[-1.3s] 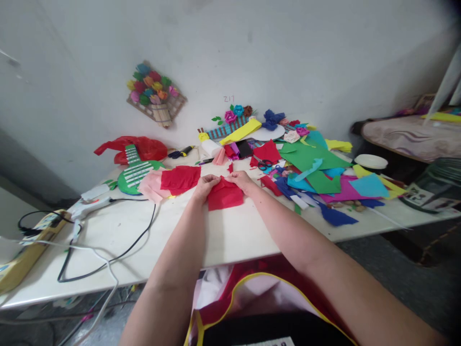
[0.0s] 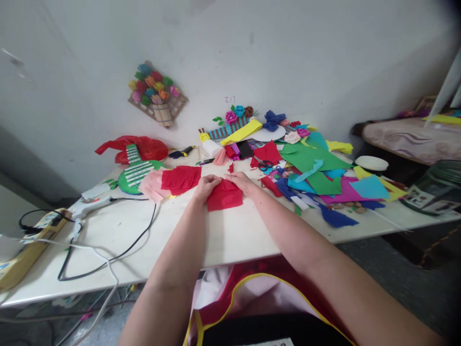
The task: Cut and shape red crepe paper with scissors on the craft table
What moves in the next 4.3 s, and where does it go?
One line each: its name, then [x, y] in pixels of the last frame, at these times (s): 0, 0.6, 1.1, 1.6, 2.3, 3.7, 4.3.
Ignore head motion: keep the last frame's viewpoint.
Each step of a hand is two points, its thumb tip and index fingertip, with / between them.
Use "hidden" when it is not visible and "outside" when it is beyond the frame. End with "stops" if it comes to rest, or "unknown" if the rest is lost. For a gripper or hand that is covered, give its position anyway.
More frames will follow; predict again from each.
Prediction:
right hand: [223, 177]/[227, 180] [223, 178]/[228, 182] [225, 179]/[228, 181] [223, 184]/[229, 184] stops

